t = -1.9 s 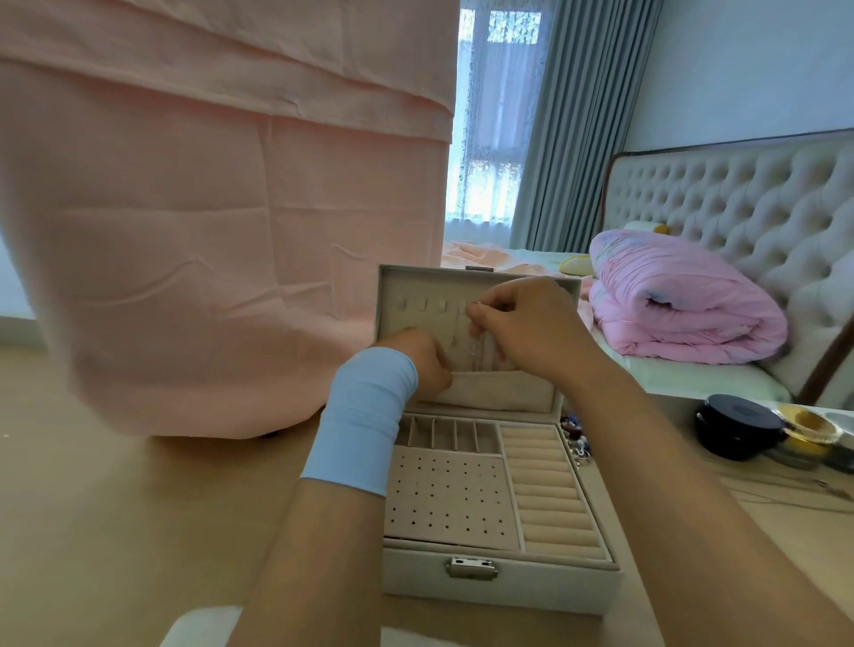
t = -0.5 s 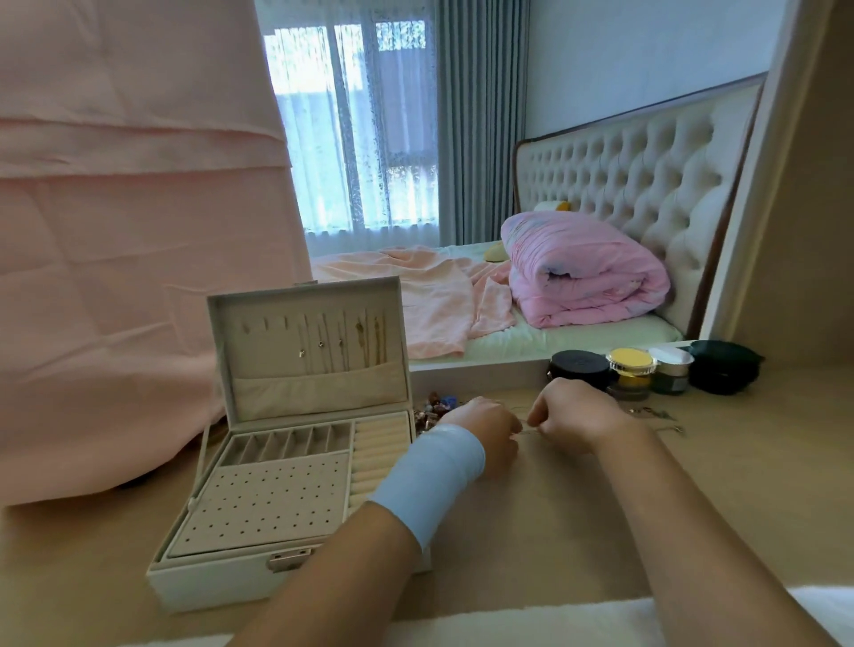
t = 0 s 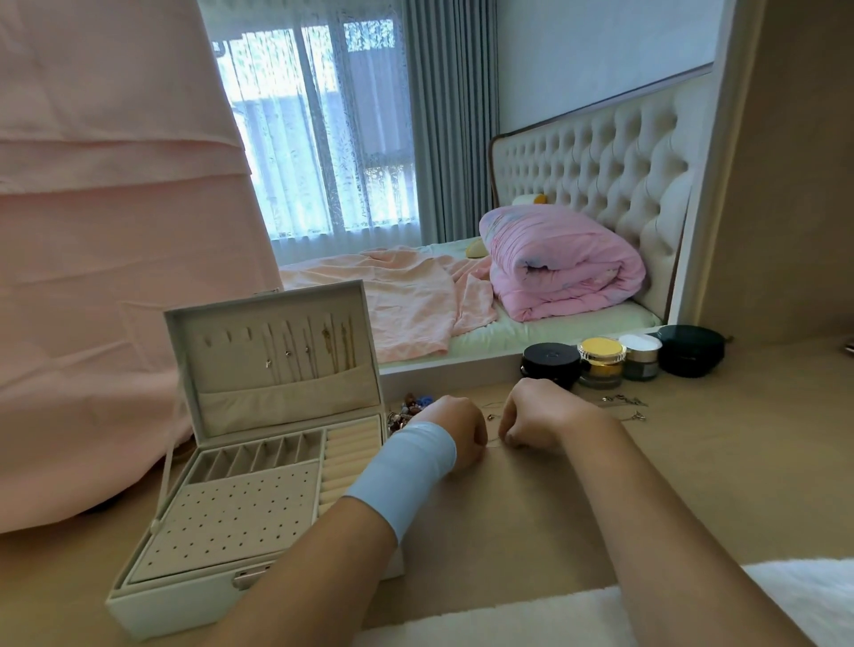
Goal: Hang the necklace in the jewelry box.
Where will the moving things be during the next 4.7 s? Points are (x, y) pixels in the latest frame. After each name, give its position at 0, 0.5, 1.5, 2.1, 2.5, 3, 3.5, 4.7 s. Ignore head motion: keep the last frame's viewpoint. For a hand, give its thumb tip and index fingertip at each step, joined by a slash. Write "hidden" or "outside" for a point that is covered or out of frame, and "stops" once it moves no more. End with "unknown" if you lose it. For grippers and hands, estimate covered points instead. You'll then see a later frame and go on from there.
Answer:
thin necklace with dark bead: (495, 442) (480, 438) (302, 394) (204, 367) (199, 349) (212, 367) (212, 341) (249, 369)
left hand: (476, 438)/(482, 442) (467, 421)/(463, 438) (335, 362)/(340, 379) (234, 344)/(231, 360) (207, 332)/(213, 352) (220, 355)/(220, 373) (205, 337)/(214, 359) (278, 376)/(282, 386)
right hand: (513, 436)/(501, 438) (481, 435)/(478, 436) (371, 366)/(375, 382) (264, 338)/(269, 352) (246, 315)/(247, 318) (262, 354)/(259, 359) (256, 315)/(248, 321) (260, 348)/(254, 365)

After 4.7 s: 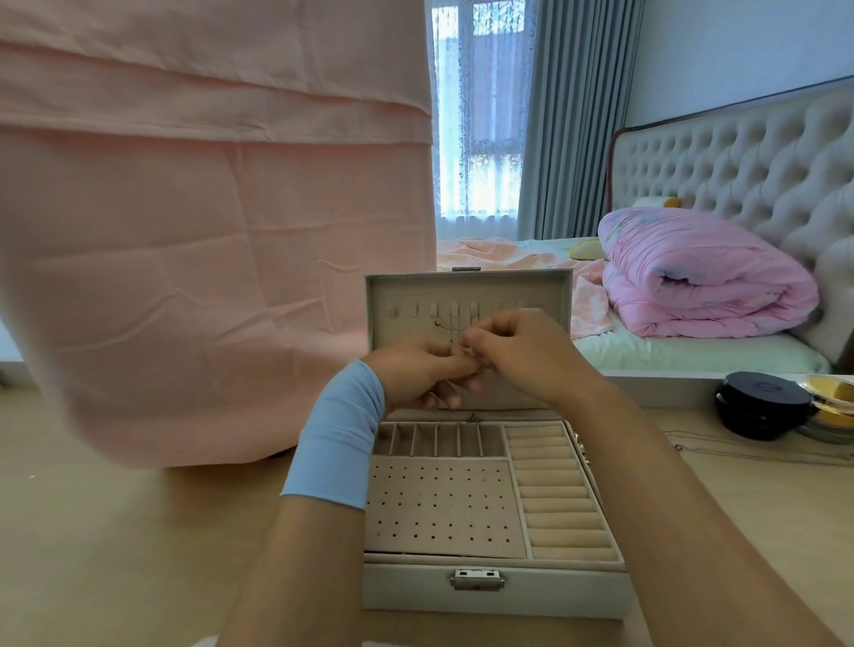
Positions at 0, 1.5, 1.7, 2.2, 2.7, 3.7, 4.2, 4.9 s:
thin necklace with dark bead: (460, 351) (431, 345) (432, 332) stops
thin silver pendant necklace: (758, 456) (758, 456) (758, 456) (758, 456) (730, 455) (770, 475) (722, 522) (458, 404)
left hand: (476, 362)/(479, 374) (429, 378)/(425, 365) (444, 372)/(439, 360) (672, 419)/(670, 420) (649, 454)/(662, 445) (658, 401)/(667, 409) (581, 356)/(593, 387) (424, 318)/(420, 331)
right hand: (465, 329)/(457, 346) (442, 368)/(423, 359) (461, 360)/(446, 342) (694, 425)/(676, 423) (733, 456)/(696, 452) (682, 403)/(673, 428) (616, 389)/(609, 415) (458, 323)/(452, 341)

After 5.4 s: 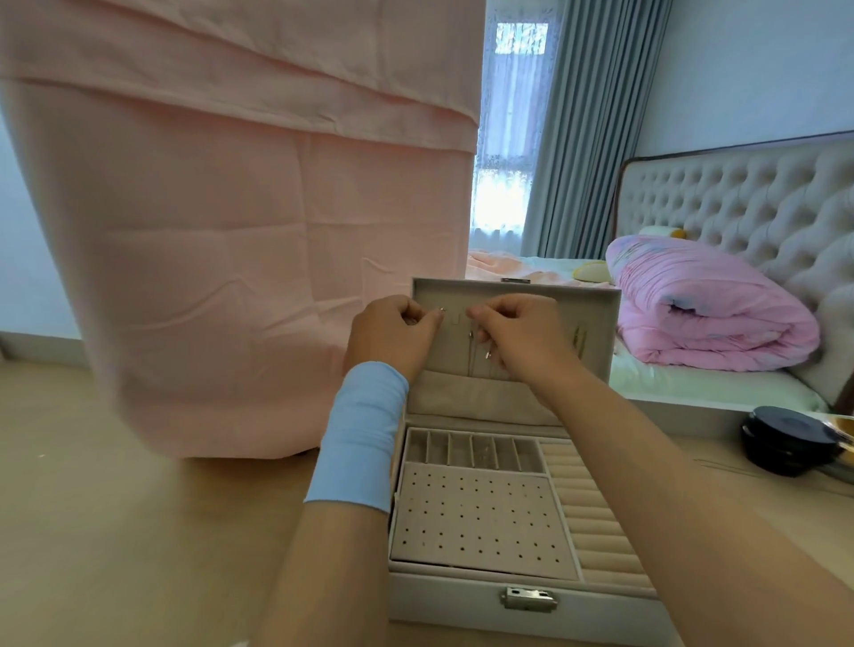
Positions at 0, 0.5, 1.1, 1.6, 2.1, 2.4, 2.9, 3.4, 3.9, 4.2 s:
thin silver pendant necklace: (456, 340) (449, 327) (455, 356) (479, 360) (467, 365) (459, 354) (451, 349) (450, 355) (453, 343) (453, 343)
left hand: (435, 307)/(429, 321) (422, 319)/(420, 344) (445, 375)/(449, 379) (498, 376)/(497, 387) (464, 355)/(468, 352) (451, 379)/(459, 364) (444, 393)/(443, 378) (453, 390)/(451, 372) (645, 445)/(639, 419) (739, 477)/(723, 452)
right hand: (472, 307)/(466, 326) (470, 313)/(464, 319) (458, 350)/(445, 364) (484, 346)/(478, 369) (467, 377)/(470, 397) (474, 334)/(468, 356) (461, 311)/(457, 332) (467, 380)/(451, 371) (669, 428)/(653, 422) (772, 469)/(735, 462)

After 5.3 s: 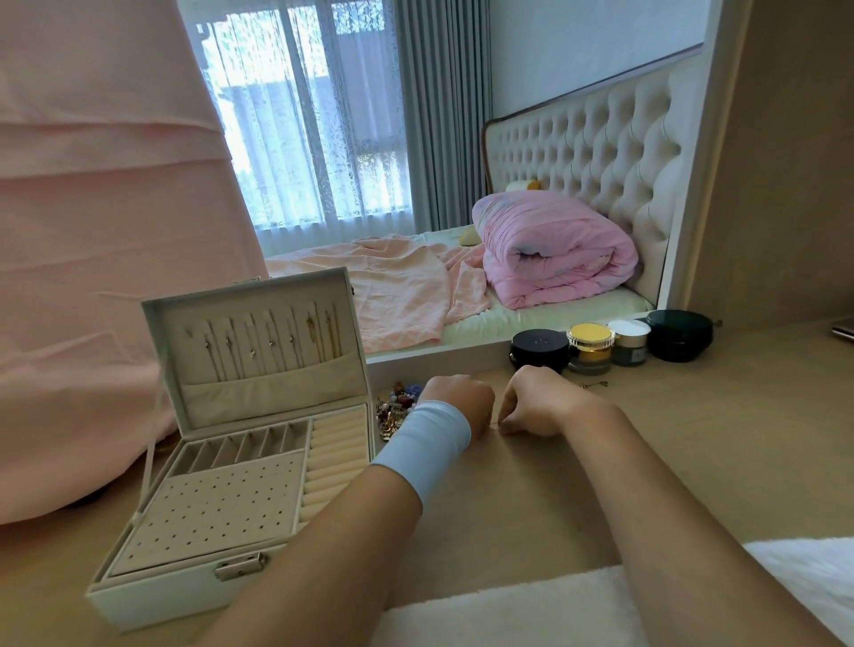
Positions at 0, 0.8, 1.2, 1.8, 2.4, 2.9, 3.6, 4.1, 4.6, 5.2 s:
fine chain necklace with small charm: (495, 426) (439, 401) (373, 443) (174, 333) (138, 330) (148, 359) (141, 392) (144, 387) (165, 395) (157, 374)
left hand: (477, 411)/(478, 412) (421, 355)/(423, 367) (330, 359)/(320, 384) (183, 311)/(187, 321) (155, 335)/(141, 369) (173, 354)/(165, 381) (159, 395)/(174, 395) (207, 392)/(220, 398) (171, 398)/(191, 386) (178, 394)/(204, 397)
right hand: (502, 424)/(498, 420) (423, 340)/(422, 369) (368, 362)/(363, 384) (226, 306)/(223, 318) (191, 307)/(186, 313) (192, 350)/(197, 363) (192, 380)/(188, 385) (198, 376)/(185, 378) (243, 426)/(220, 423) (217, 297)/(210, 304)

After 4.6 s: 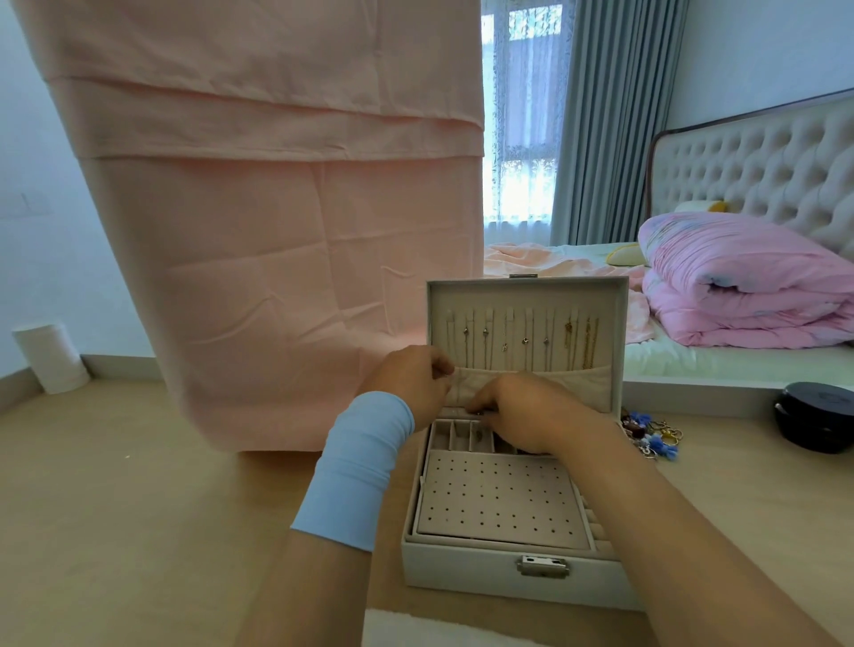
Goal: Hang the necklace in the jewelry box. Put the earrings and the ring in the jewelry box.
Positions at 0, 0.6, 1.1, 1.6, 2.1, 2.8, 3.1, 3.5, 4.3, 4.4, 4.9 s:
fine chain necklace with small charm: (455, 374) (478, 355) (493, 358) (454, 342) (455, 349) (447, 347) (447, 334) stops
left hand: (446, 376)/(457, 368) (458, 374)/(472, 381) (459, 392)/(462, 364) (442, 389)/(454, 366) (434, 387)/(452, 371) (436, 384)/(456, 367) (444, 376)/(461, 355) (579, 423)/(578, 375) (623, 467)/(620, 407) (661, 451)/(651, 407) (647, 443)/(611, 406)
right hand: (489, 416)/(462, 407) (509, 288)/(508, 295) (530, 297)/(530, 299) (464, 346)/(459, 346) (462, 369)/(474, 376) (476, 369)/(454, 368) (487, 365)/(470, 345) (578, 408)/(562, 397) (672, 458)/(652, 411) (657, 457)/(645, 405) (657, 448)/(630, 408)

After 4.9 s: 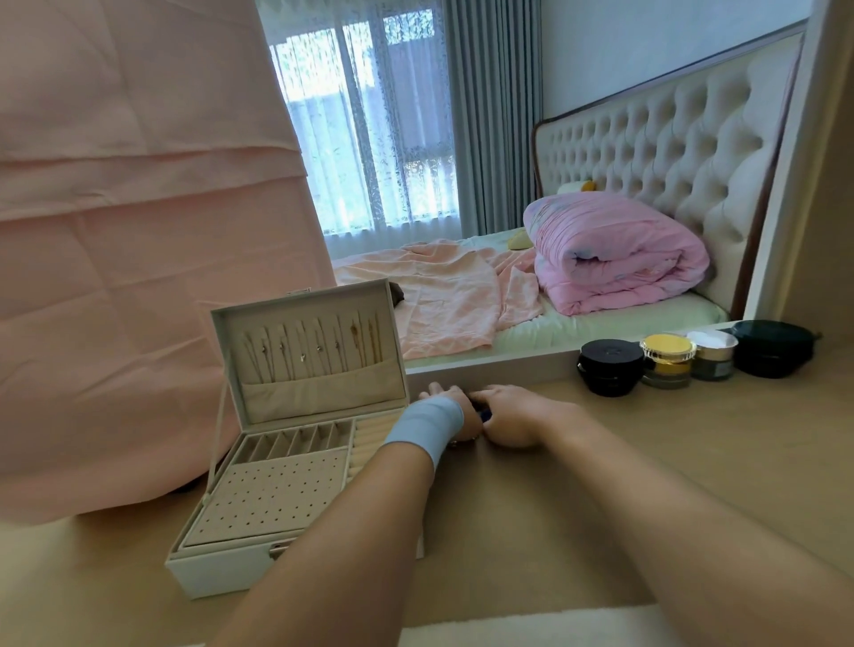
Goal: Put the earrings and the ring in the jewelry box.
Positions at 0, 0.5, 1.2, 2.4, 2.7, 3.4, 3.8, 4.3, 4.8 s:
cream jewelry box: (307, 434) (307, 434) (297, 445) (393, 432) stops
pile of earrings and rings: (479, 414) (530, 452) (515, 484) (568, 483) stops
gold butterfly ring: hidden hidden hidden (532, 485) (516, 428) (466, 440) (464, 471) (466, 480) (472, 483)
left hand: (472, 420)/(449, 392) (513, 453)/(516, 432) (430, 472)/(410, 405) (497, 423)/(504, 398) (510, 418)/(513, 411) (465, 424)/(468, 426) (478, 447)/(465, 442) (467, 474)/(464, 455) (465, 491)/(471, 474)
right hand: (480, 423)/(465, 391) (539, 455)/(519, 441) (470, 452)/(449, 449) (534, 489)/(517, 480) (521, 423)/(515, 424) (470, 449)/(462, 426) (460, 474)/(476, 469) (455, 473)/(473, 466) (475, 464)/(471, 466)

